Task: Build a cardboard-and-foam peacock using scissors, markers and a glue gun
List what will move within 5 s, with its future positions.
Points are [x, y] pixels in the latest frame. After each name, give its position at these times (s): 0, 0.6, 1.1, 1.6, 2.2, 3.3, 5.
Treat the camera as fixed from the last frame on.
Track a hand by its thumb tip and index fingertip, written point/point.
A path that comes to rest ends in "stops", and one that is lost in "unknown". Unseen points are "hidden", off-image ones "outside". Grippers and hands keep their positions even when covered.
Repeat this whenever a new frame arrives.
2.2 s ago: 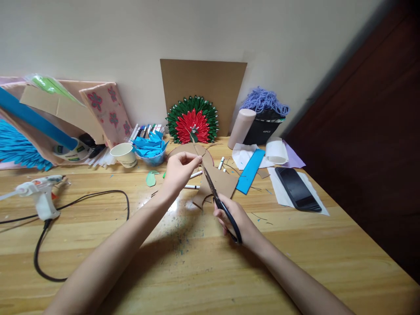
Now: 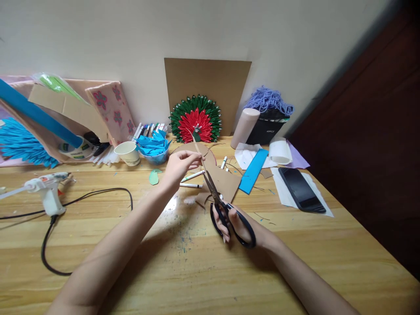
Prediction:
black scissors: [220, 206] [231, 206] [230, 209] [229, 208] [241, 185] [229, 203] [245, 186]
thin cardboard strip: [198, 150] [201, 182] [196, 187] [197, 183] [206, 173] [205, 173] [156, 192]
left hand: [205, 154]/[203, 158] [209, 170]/[209, 175] [203, 179]/[203, 181] [205, 177]/[203, 180] [207, 172]/[208, 172] [206, 177]/[202, 178] [157, 191]/[155, 188]
right hand: [235, 211]/[217, 217] [231, 215]/[232, 216] [223, 220]/[230, 219] [222, 217]/[230, 216] [226, 187]/[232, 188] [237, 201]/[226, 213] [234, 185]/[240, 193]

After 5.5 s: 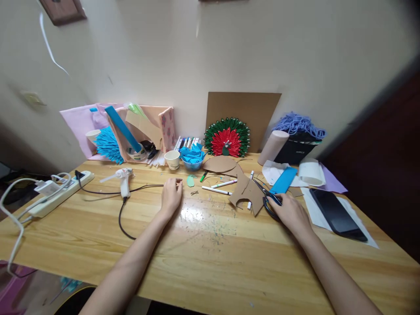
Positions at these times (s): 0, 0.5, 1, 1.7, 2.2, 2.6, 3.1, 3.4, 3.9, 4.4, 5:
white marker with green tip and pink band: [224, 184] [224, 184] [224, 184] [205, 185] [225, 189] [228, 199] [224, 217] [233, 222] [225, 223] stops
thin cardboard strip: hidden hidden hidden hidden hidden hidden [196, 193] [202, 201] stops
left hand: [182, 183]/[183, 182] [124, 195]/[115, 198] [180, 199]/[181, 202] [195, 191]/[195, 182] [189, 203]/[183, 216] [189, 191]/[187, 190] [195, 194]/[194, 198] [203, 203]/[199, 207] [204, 207]/[206, 205] stops
right hand: [269, 196]/[274, 197] [216, 211]/[211, 211] [232, 197]/[231, 197] [211, 183]/[211, 185] [232, 193]/[223, 194] [225, 201]/[218, 199] [218, 216]/[218, 212] [223, 215]/[215, 207] [219, 219]/[210, 211] stops

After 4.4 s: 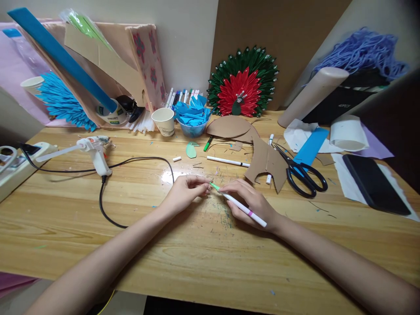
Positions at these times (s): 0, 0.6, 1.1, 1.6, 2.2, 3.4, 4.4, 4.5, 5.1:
white marker with green tip and pink band: [239, 206] [239, 205] [239, 205] [240, 204] [240, 203] [240, 199] [244, 187] [243, 187] [251, 192]
thin cardboard strip: [210, 182] [211, 181] [211, 181] [212, 180] [211, 180] [211, 181] [223, 187] [222, 185] [212, 179]
left hand: [210, 186]/[213, 184] [210, 185]/[212, 183] [210, 186]/[213, 182] [210, 185]/[213, 181] [212, 185]/[213, 180] [211, 185]/[213, 181] [223, 194]/[222, 184] [222, 191]/[222, 184] [215, 182]/[212, 186]
right hand: [232, 202]/[221, 192] [232, 202]/[220, 193] [231, 201]/[220, 192] [231, 200]/[220, 191] [230, 200]/[219, 192] [232, 195]/[221, 188] [227, 189]/[229, 184] [224, 189]/[228, 183] [240, 186]/[226, 176]

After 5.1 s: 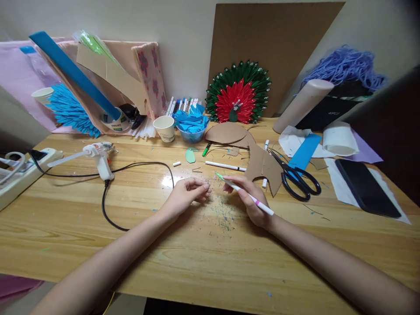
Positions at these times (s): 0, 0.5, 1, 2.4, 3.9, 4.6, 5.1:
white marker with green tip and pink band: [245, 195] [239, 200] [238, 200] [241, 197] [238, 200] [241, 189] [242, 191]
thin cardboard strip: [209, 183] [208, 186] [209, 187] [170, 157] stops
thin cardboard strip: [198, 171] [198, 171] [198, 171] [198, 171] [206, 177] [218, 188] [219, 188]
left hand: [212, 186]/[210, 189] [210, 189]/[212, 186] [210, 189]/[211, 187] [174, 158]/[173, 156] [204, 179]/[204, 179] [218, 191]/[217, 192] [217, 190]/[216, 193]
right hand: [236, 189]/[223, 179] [228, 197]/[219, 192] [229, 199]/[219, 194] [229, 193]/[222, 186] [227, 196]/[219, 189] [225, 192]/[225, 185] [228, 191]/[228, 186]

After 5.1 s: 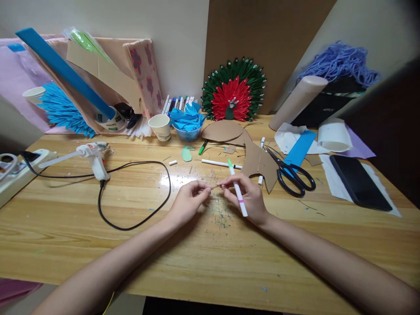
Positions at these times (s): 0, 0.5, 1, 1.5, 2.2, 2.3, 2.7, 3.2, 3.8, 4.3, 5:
black scissors: [288, 171] [288, 171] [288, 171] [288, 171] [288, 171] [288, 171] [288, 171] [285, 164] [289, 200] [293, 202] [296, 203]
thin cardboard strip: [215, 186] [215, 188] [213, 188] [215, 190] [213, 185] [212, 188] [208, 179] [242, 158] [244, 170] [241, 173] [241, 173]
left hand: [213, 188]/[212, 191] [214, 189]/[213, 193] [213, 189]/[211, 191] [213, 190]/[213, 197] [210, 189]/[209, 195] [209, 190]/[208, 196] [207, 178]/[207, 177] [241, 159]/[236, 165] [240, 168]/[237, 169] [236, 175]/[236, 176] [235, 174]/[233, 178]
right hand: [224, 189]/[224, 184] [221, 192]/[223, 187] [220, 192]/[222, 185] [222, 195]/[224, 192] [225, 186]/[225, 180] [225, 186]/[225, 180] [233, 179]/[221, 177] [288, 174]/[293, 171] [309, 201]/[271, 211] [317, 212]/[279, 214] [313, 217]/[281, 210]

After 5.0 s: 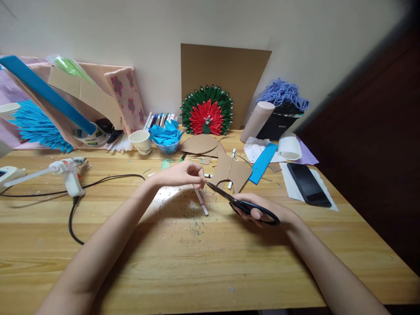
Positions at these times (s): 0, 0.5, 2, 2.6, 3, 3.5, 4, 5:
black scissors: [240, 205] [256, 180] [239, 179] stops
white marker with green tip and pink band: [201, 200] [201, 200] [189, 209] stops
thin cardboard strip: [205, 183] [191, 178] [169, 187] stops
left hand: [203, 184]/[202, 188] [193, 181]/[190, 185] [170, 189]/[168, 193] [169, 188]/[167, 194] [169, 188]/[166, 194] [169, 187]/[166, 195] [170, 187]/[167, 193] [171, 187]/[169, 193]
right hand: [255, 215]/[242, 214] [244, 182]/[252, 185] [185, 207]/[175, 201] [185, 205]/[176, 199] [186, 202]/[179, 196] [187, 201]/[180, 195] [185, 203]/[178, 197] [185, 204]/[177, 197]

